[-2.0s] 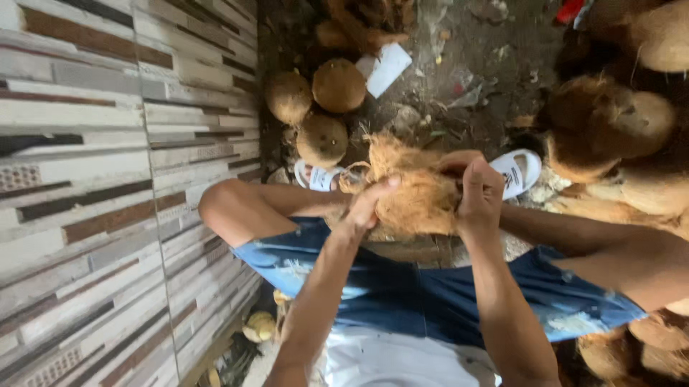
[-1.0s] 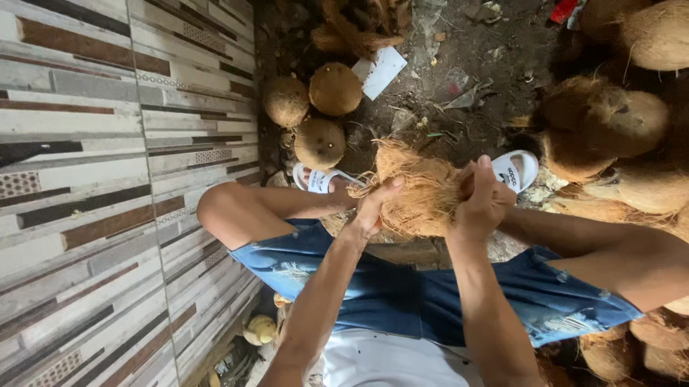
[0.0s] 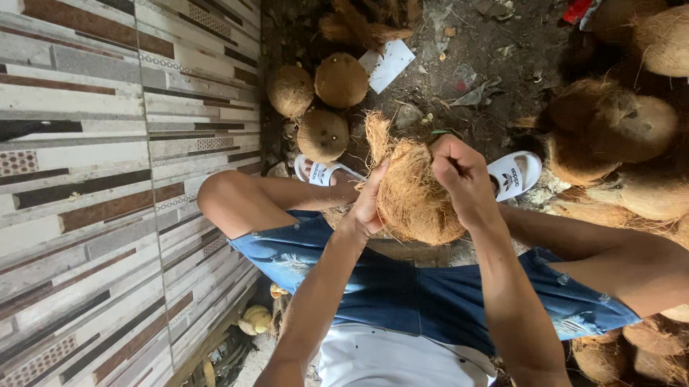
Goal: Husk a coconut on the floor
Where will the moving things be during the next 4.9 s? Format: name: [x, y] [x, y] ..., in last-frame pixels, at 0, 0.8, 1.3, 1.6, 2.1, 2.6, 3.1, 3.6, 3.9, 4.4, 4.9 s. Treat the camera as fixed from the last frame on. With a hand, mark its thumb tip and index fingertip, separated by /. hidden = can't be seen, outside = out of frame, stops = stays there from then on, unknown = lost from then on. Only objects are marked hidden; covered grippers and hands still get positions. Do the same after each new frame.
fibrous brown coconut: [420, 196] [416, 202] [420, 206] [428, 210] [421, 207] [417, 159] [416, 179] [415, 192] [418, 190] [412, 179] [418, 188]
small tuft of husk fiber: hidden hidden hidden hidden hidden [442, 221] [473, 163] [463, 184] [483, 182] [502, 174] [544, 162]
left hand: [390, 163]/[418, 170] [386, 164]/[398, 168] [433, 218]/[431, 158] [455, 212]/[439, 178] [436, 154]/[420, 181] [396, 126]/[390, 138] [406, 145]/[394, 160] [409, 148]/[399, 163] [426, 148]/[408, 173] [441, 180]/[416, 191] [396, 171]/[389, 180]
right hand: [437, 165]/[440, 183] [438, 194]/[457, 229] [422, 212]/[441, 233] [462, 198]/[464, 227] [451, 200]/[451, 233] [448, 205]/[456, 230] [539, 134]/[489, 133] [428, 230]/[431, 169] [446, 173]/[457, 167] [488, 157]/[483, 189] [527, 155]/[528, 178]

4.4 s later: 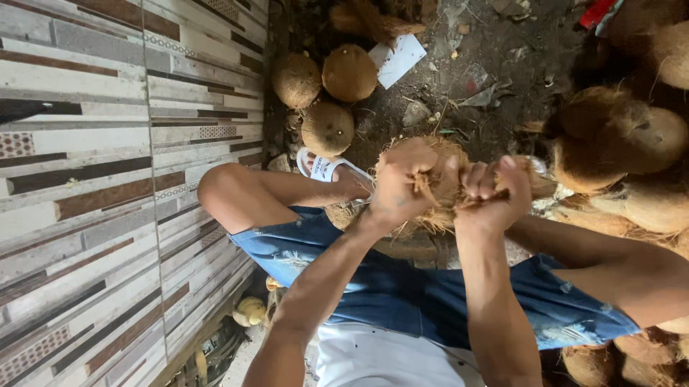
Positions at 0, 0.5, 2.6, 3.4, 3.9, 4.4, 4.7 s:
fibrous brown coconut: [424, 181] [429, 190] [375, 198] [377, 184] [408, 181] [418, 200] [413, 201]
small tuft of husk fiber: [517, 181] [558, 170] [438, 130] hidden hidden hidden hidden
left hand: [455, 184]/[427, 193] [407, 172]/[400, 181] [386, 210]/[379, 219] [381, 187]/[365, 205] [378, 161]/[368, 184] [373, 240]/[386, 183] [408, 229]/[396, 184]
right hand: [503, 162]/[496, 194] [541, 161]/[540, 185] [432, 139]/[436, 136] [402, 49]/[412, 36] [446, 158]/[419, 162] [450, 179]/[419, 175] [460, 195]/[439, 185]

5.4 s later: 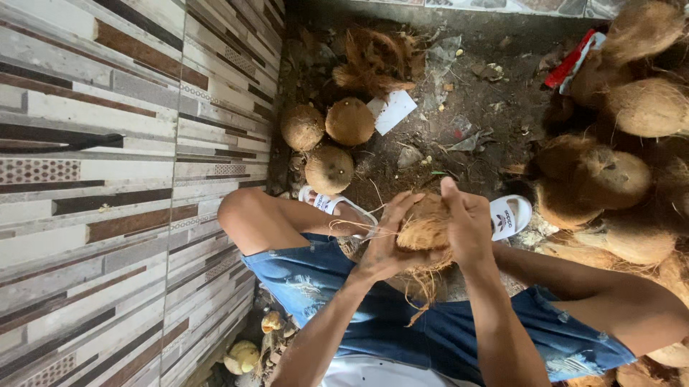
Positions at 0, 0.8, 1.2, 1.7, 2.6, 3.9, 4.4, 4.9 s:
fibrous brown coconut: [427, 228] [432, 225] [435, 208] [450, 205] [452, 214] [437, 231] stops
left hand: [442, 265]/[423, 200] [439, 236]/[433, 227] [426, 217]/[438, 217] [438, 209]/[446, 232] [348, 223]/[411, 184] [417, 198]/[438, 207] [417, 207]/[436, 216] [412, 198]/[435, 211]
right hand: [449, 186]/[455, 236] [461, 186]/[452, 228] [473, 202]/[465, 245] [456, 202]/[451, 215] [506, 183]/[492, 203] [457, 211]/[455, 220] [508, 200]/[490, 236] [433, 217]/[450, 208]

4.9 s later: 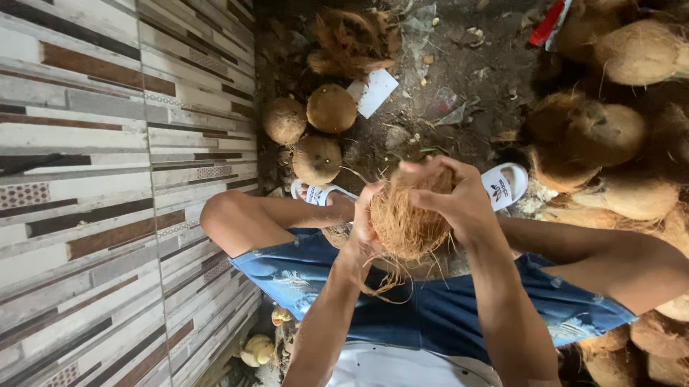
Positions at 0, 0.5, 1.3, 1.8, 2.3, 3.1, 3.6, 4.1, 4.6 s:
fibrous brown coconut: [412, 216] [416, 218] [413, 237] [413, 208] [408, 207] [420, 206] [406, 206] [413, 225] [399, 191]
left hand: [386, 180]/[412, 190] [388, 195]/[405, 196] [378, 266]/[406, 236] [385, 177]/[386, 167] [393, 180]/[387, 169] [410, 207]/[406, 187] [394, 175]/[414, 172] [415, 229]/[392, 174] [389, 192]/[363, 164]
right hand: [402, 197]/[420, 186] [462, 188]/[468, 241] [433, 257]/[420, 254] [434, 188]/[449, 194] [410, 195]/[444, 208] [431, 203]/[438, 250] [400, 234]/[424, 177] [399, 249]/[399, 243] [424, 167]/[435, 161]

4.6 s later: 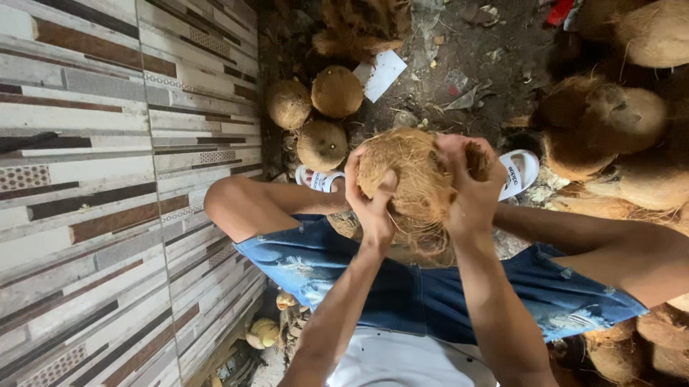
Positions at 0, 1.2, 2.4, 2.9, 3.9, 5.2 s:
fibrous brown coconut: [407, 176] [428, 195] [432, 201] [448, 202] [432, 188] [435, 190]
large bunch of coconut husk: hidden hidden hidden hidden [494, 230] [482, 207]
left hand: [397, 178]/[369, 148] [388, 187]/[427, 182] [421, 215]/[405, 177] [430, 202]/[464, 196] [420, 204]/[404, 163] [419, 204]/[409, 183]
right hand: [434, 151]/[445, 144] [501, 215]/[512, 231] [478, 218]/[496, 242] [532, 208]/[524, 240] [516, 209]/[499, 223] [432, 247]/[479, 153]

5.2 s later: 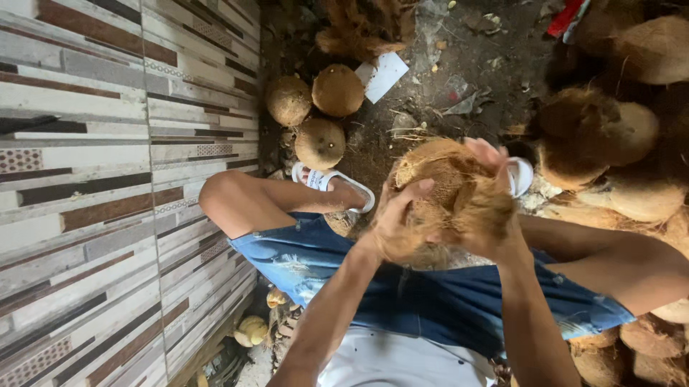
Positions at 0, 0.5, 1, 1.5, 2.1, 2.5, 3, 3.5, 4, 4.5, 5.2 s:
fibrous brown coconut: [436, 191] [441, 180] [437, 173] [430, 170] [432, 172] [420, 174] [421, 186] [418, 187] [406, 193] [398, 195] [397, 199]
large bunch of coconut husk: [484, 210] [537, 217] [553, 185] [524, 132] [564, 158] [548, 133] [552, 127] [567, 136] [549, 130] [516, 116] [555, 132]
left hand: [419, 205]/[409, 184] [427, 194]/[414, 176] [406, 171]/[423, 165] [398, 156]/[421, 161] [411, 178]/[395, 165] [383, 163]/[407, 163] [380, 164]/[414, 171] [380, 164]/[409, 171] [375, 171]/[402, 171] [384, 178]/[392, 169] [376, 187]/[380, 180]
right hand: [433, 247]/[484, 157] [480, 200]/[502, 204] [549, 185]/[533, 179] [449, 192]/[487, 146] [546, 159]/[525, 179] [511, 139]/[471, 134] [549, 162]/[520, 162] [493, 184]/[471, 168] [515, 176]/[490, 173] [513, 175]/[514, 165] [479, 175]/[495, 156]

